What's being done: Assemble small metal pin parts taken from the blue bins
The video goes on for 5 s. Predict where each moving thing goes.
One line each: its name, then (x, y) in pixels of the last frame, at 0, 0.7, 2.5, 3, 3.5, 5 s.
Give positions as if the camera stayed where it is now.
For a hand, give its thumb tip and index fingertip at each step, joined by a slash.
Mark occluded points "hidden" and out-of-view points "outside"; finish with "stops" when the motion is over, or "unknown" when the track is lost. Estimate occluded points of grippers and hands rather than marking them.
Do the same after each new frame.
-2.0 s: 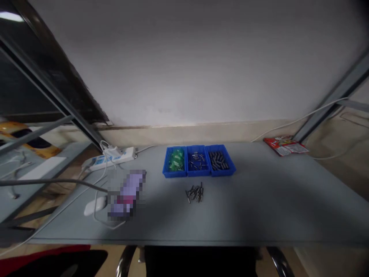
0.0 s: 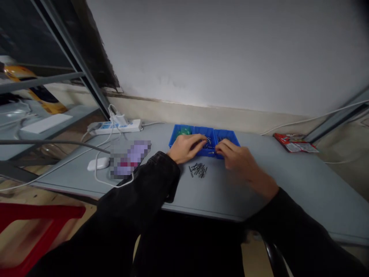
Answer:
small metal pin: (214, 149) (208, 135) (207, 143) stops
right hand: (221, 151)/(216, 152) (216, 135)/(207, 133) unknown

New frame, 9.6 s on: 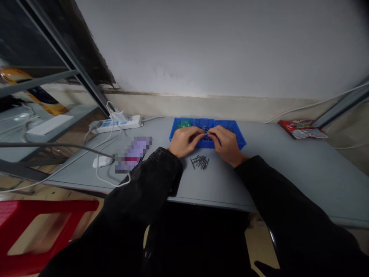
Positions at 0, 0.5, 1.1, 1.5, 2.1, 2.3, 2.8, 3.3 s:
right hand: (210, 135)/(206, 134) (209, 135)/(208, 138) (209, 136)/(207, 135) (208, 136)/(206, 136) (214, 129)/(213, 130) (210, 133)/(209, 129) (198, 157)/(196, 161) (196, 153)/(195, 156)

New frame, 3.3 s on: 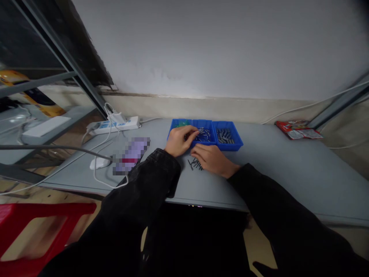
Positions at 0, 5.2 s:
small metal pin: (193, 156) (202, 132)

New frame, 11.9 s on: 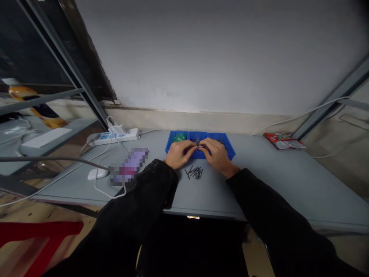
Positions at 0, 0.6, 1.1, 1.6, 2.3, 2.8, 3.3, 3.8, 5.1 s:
small metal pin: hidden hidden hidden hidden (189, 168) (197, 146) stops
right hand: (201, 147)/(198, 147) (201, 145)/(201, 147) (204, 142)/(204, 143) (195, 154)/(192, 154) (190, 169)/(190, 173) (198, 152)/(196, 151) (200, 147)/(199, 147) (199, 147)/(200, 152) (200, 147)/(197, 148)

